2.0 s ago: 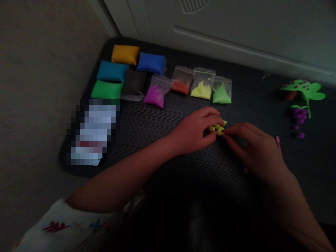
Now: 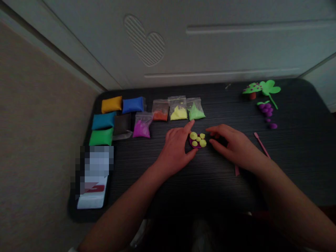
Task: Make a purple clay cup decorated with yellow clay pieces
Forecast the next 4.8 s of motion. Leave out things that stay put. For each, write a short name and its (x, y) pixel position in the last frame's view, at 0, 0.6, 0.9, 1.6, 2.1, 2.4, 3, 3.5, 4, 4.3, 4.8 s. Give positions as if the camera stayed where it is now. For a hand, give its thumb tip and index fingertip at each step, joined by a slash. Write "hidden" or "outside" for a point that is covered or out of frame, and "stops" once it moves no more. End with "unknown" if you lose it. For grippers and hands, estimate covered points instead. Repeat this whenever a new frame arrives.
purple clay cup with yellow pieces: (198, 141) (199, 141) (199, 140) (200, 141) (199, 140) (199, 141) (199, 141) (198, 141) (195, 133) (207, 111) (233, 89)
left hand: (196, 149)/(194, 122) (196, 148)/(195, 124) (198, 150)/(196, 124) (199, 148)/(197, 124) (199, 148)/(197, 125) (199, 148)/(197, 126) (199, 149)/(197, 126) (196, 150)/(194, 123) (196, 141)/(183, 114) (209, 124)/(200, 94) (234, 96)/(231, 71)
right hand: (213, 142)/(206, 132) (215, 141)/(208, 138) (209, 147)/(204, 142) (209, 147)/(204, 141) (208, 148)/(204, 141) (208, 149)/(205, 142) (208, 147)/(205, 143) (216, 138)/(214, 122) (215, 135)/(210, 126) (211, 139)/(206, 134) (210, 143)/(207, 139)

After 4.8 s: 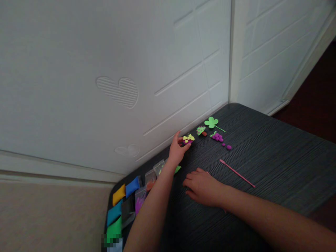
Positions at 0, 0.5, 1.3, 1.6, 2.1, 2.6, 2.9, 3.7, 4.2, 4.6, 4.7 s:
purple clay cup with yellow pieces: (188, 139) (193, 141) (194, 141) (194, 141) (193, 140) (181, 153) (177, 189) (179, 195) stops
left hand: (191, 143)/(180, 131) (193, 148)/(183, 132) (190, 145)/(187, 132) (191, 146)/(187, 132) (192, 146)/(183, 131) (180, 161)/(166, 143) (176, 199)/(158, 181) (177, 206)/(161, 186) (175, 205)/(162, 186) (172, 204)/(162, 187) (168, 199)/(166, 189)
right hand: (187, 193)/(187, 188) (188, 192)/(189, 188) (188, 193)/(188, 187) (188, 192)/(189, 188) (188, 192)/(188, 188) (189, 192)/(187, 188) (189, 186)/(188, 186) (186, 196)/(185, 197) stops

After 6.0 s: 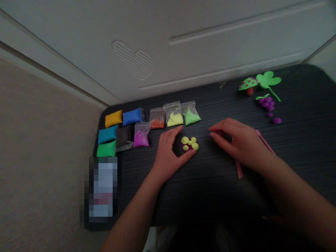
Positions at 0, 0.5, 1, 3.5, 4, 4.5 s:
pink plastic clay knife: (239, 169) (239, 169) (233, 150) (200, 147) (199, 147) (201, 144)
left hand: (193, 151)/(183, 127) (193, 153)/(183, 128) (184, 145)/(178, 128) (183, 140)/(185, 138) (182, 140)/(185, 138) (187, 151)/(184, 127)
right hand: (216, 137)/(210, 132) (266, 153)/(271, 155) (237, 157)/(239, 159) (200, 153)/(193, 148) (197, 148)/(194, 152) unknown

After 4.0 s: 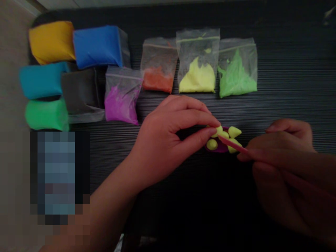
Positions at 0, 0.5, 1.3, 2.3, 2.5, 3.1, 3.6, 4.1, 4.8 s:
purple clay cup with yellow pieces: (223, 140) (223, 138) (215, 120) outside outside outside outside outside outside
pink plastic clay knife: (247, 153) (245, 145) (242, 135) (276, 125) stops
left hand: (212, 129)/(218, 127) (219, 155)/(230, 102) (215, 138)/(209, 59) outside outside outside outside outside outside

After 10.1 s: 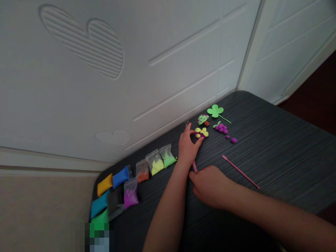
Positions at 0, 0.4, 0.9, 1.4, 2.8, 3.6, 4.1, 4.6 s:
left hand: (202, 138)/(191, 123) (203, 138)/(192, 123) (203, 139)/(192, 123) (202, 139)/(191, 123) (202, 137)/(189, 121) (174, 132)/(157, 115) (116, 182)/(115, 171) (124, 178)/(125, 172)
right hand: (195, 184)/(194, 182) (194, 184)/(194, 182) (194, 185)/(194, 181) (195, 183)/(194, 181) (194, 184)/(194, 181) (199, 167)/(206, 172) (190, 167)/(199, 170) (189, 169)/(199, 172)

